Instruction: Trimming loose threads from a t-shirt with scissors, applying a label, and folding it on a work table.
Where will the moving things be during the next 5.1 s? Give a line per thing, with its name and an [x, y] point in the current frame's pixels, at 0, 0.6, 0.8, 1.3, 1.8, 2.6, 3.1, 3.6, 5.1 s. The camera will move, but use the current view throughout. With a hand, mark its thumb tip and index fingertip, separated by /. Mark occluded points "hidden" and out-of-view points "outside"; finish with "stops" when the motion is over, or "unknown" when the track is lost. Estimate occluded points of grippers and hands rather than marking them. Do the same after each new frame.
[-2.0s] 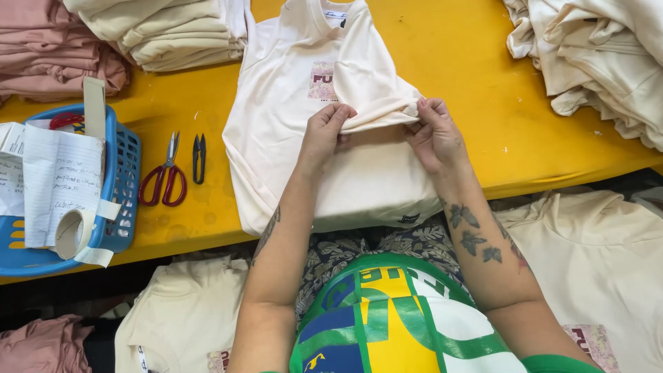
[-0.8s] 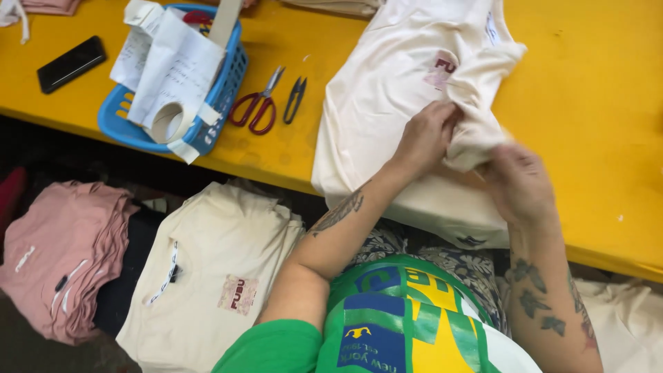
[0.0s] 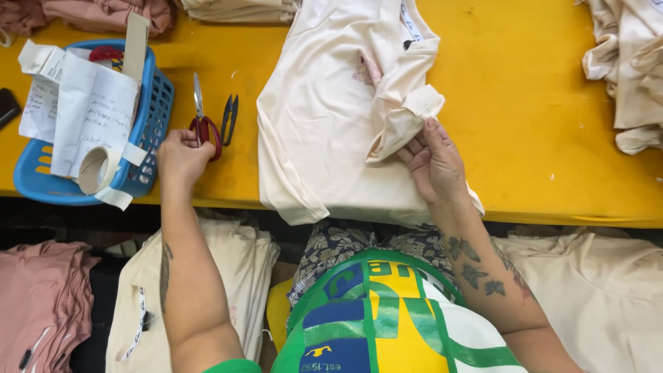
cream FUBU t-shirt: [347, 116] [352, 111] [355, 111] [356, 110] [360, 112] [357, 112] [358, 114] [394, 119] [423, 108]
red-handled scissors: [202, 122] [364, 158] [368, 163] [371, 164] [377, 163] [381, 162] [306, 117] [256, 107] [256, 107]
left hand: [212, 148]/[198, 140] [346, 179]/[354, 142] [349, 184]/[355, 148] [349, 185]/[355, 150] [349, 186]/[354, 157] [354, 188]/[359, 157] [296, 143]/[285, 123] [293, 49]/[282, 40] [395, 79]/[388, 76]
right hand: [426, 125]/[420, 114] [411, 132]/[410, 123] [410, 135]/[410, 126] [411, 136]/[413, 131] [411, 136]/[417, 128] [403, 141]/[414, 126] [440, 131]/[434, 121] [433, 100]/[440, 77] [424, 84]/[427, 85]

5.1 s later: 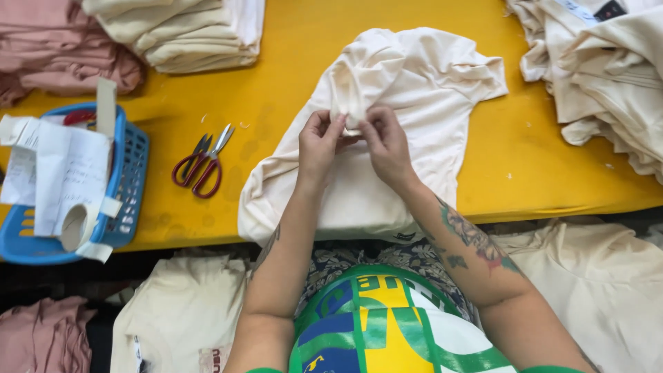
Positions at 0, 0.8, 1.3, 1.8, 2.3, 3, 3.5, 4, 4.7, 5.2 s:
red-handled scissors: [207, 162] [207, 162] [204, 161] [210, 152] [303, 170] [302, 172] [291, 169] stops
left hand: [343, 117]/[337, 115] [312, 134]/[323, 129] [210, 175]/[196, 166] [232, 166]/[217, 159] [303, 187]/[298, 159] [303, 187]/[296, 163] [286, 183]/[283, 158] [283, 182]/[280, 159] [282, 178]/[279, 158] [286, 181]/[283, 158]
right hand: [366, 121]/[369, 120] [391, 135]/[387, 130] [348, 157]/[361, 133] [341, 146]/[346, 126] [340, 149]/[343, 132] [343, 144]/[344, 131] [345, 145]/[343, 132] [350, 145]/[347, 128] [349, 146]/[346, 128] [346, 146]/[348, 123]

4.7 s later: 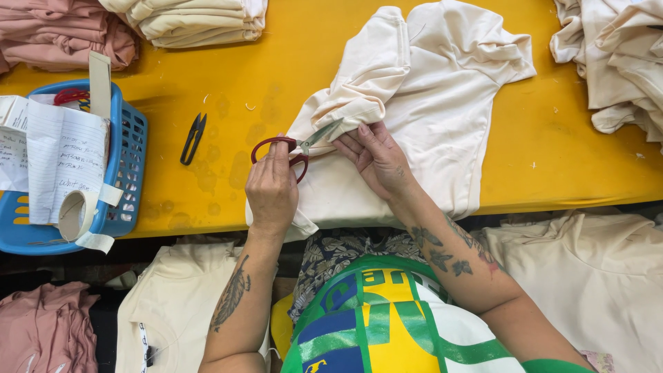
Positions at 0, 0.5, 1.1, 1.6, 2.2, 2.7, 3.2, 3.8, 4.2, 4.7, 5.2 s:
cream FUBU t-shirt: [399, 122] [398, 123] [398, 122] [398, 123] [393, 126] [386, 138] [393, 169] [412, 81] [401, 144] [401, 153] [405, 159]
red-handled scissors: [298, 148] [301, 149] [303, 152] [308, 155] [225, 124] [207, 124] stops
left hand: [288, 160]/[285, 139] [292, 163]/[289, 139] [294, 171]/[292, 142] [298, 174]/[296, 145] [233, 144]/[216, 125] [225, 107]/[237, 102] [316, 156]/[290, 122] outside [230, 170]/[239, 166] [433, 111]/[440, 88] [433, 87]/[429, 104]
right hand: [361, 126]/[358, 107] [358, 126]/[361, 100] [361, 124]/[363, 107] [362, 123]/[364, 110] [339, 157]/[342, 130] [502, 160]/[518, 125] [474, 216]/[488, 203] outside [600, 173]/[600, 142] [464, 108]/[491, 81] [492, 105]/[489, 91]

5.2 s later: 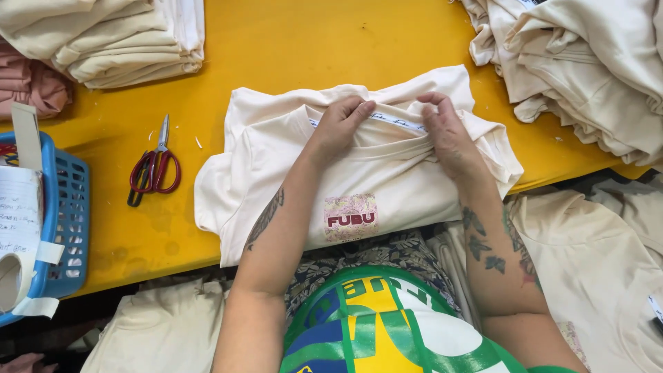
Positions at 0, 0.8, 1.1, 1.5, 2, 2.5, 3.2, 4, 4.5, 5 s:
cream FUBU t-shirt: [357, 171] [333, 167] [335, 166] [330, 167] [333, 166] [337, 162] [333, 164] [332, 165] [336, 168] [338, 166]
black thread snips: [140, 182] [140, 182] [140, 182] [140, 182] [140, 182] [140, 182] [146, 169] [117, 171] [331, 182] [338, 173]
left hand: [372, 102]/[372, 117] [333, 168]/[334, 163] [281, 157]/[288, 155] [323, 170]/[324, 167] [309, 179]/[312, 176] [291, 191]/[296, 185] [149, 173]/[143, 171] [132, 188]/[116, 174] [335, 190]/[333, 163] [338, 180]/[338, 157]
right hand: [425, 112]/[421, 100] [345, 164]/[340, 165] [339, 154]/[332, 155] [336, 158]/[331, 158] [331, 163]/[328, 163] [339, 160]/[333, 158] [339, 162]/[334, 159] [349, 159]/[344, 156] stops

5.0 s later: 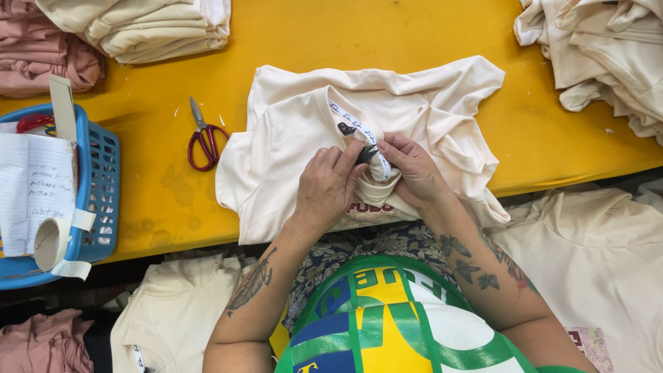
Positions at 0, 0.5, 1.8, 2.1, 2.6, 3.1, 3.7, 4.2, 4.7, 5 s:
black thread snips: [364, 156] [360, 154] [359, 155] [360, 151] [352, 150] [364, 168] [351, 165] [341, 178] [327, 173] [331, 175]
left hand: [363, 164]/[364, 140] [359, 163]/[362, 139] [360, 162]/[362, 134] [361, 159]/[363, 131] [354, 159]/[357, 132] [368, 176]/[365, 149] [361, 173]/[361, 149] [355, 172]/[357, 164] [348, 175]/[351, 172] [353, 165]/[357, 163]
right hand: [379, 143]/[372, 139] [380, 144]/[373, 139] [379, 146]/[372, 141] [379, 146]/[371, 141] [380, 147]/[374, 142] [381, 146]/[376, 143] [381, 146]/[375, 144] [364, 160]/[363, 152] [362, 155]/[366, 152] [363, 154]/[368, 151]

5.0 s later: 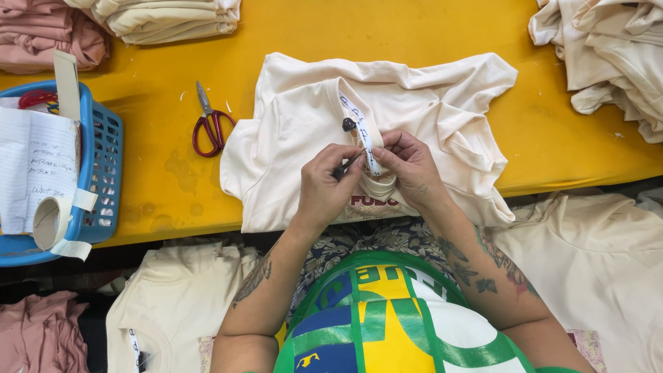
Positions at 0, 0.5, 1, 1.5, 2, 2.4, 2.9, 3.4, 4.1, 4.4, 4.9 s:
black thread snips: [344, 167] [369, 156] [378, 153] [373, 153] [372, 151] [376, 162] [379, 160] [361, 165] [362, 171] [349, 168] [360, 163]
left hand: [362, 159]/[366, 157] [371, 166]/[370, 136] [378, 163]/[380, 134] [371, 163]/[375, 135] [368, 159]/[376, 135] [378, 172]/[378, 144] [380, 168]/[381, 143] [382, 170]/[375, 150] [375, 171]/[374, 163] [368, 164]/[371, 158] [367, 163]/[371, 155]
right hand: [371, 148]/[376, 146] [388, 137]/[388, 137] [388, 140]/[387, 138] [387, 141]/[387, 139] [386, 142]/[386, 141] [391, 140]/[390, 138] [388, 142]/[389, 140] [383, 146]/[386, 143] [379, 145]/[384, 141] [379, 141]/[384, 138] [378, 147]/[383, 144]

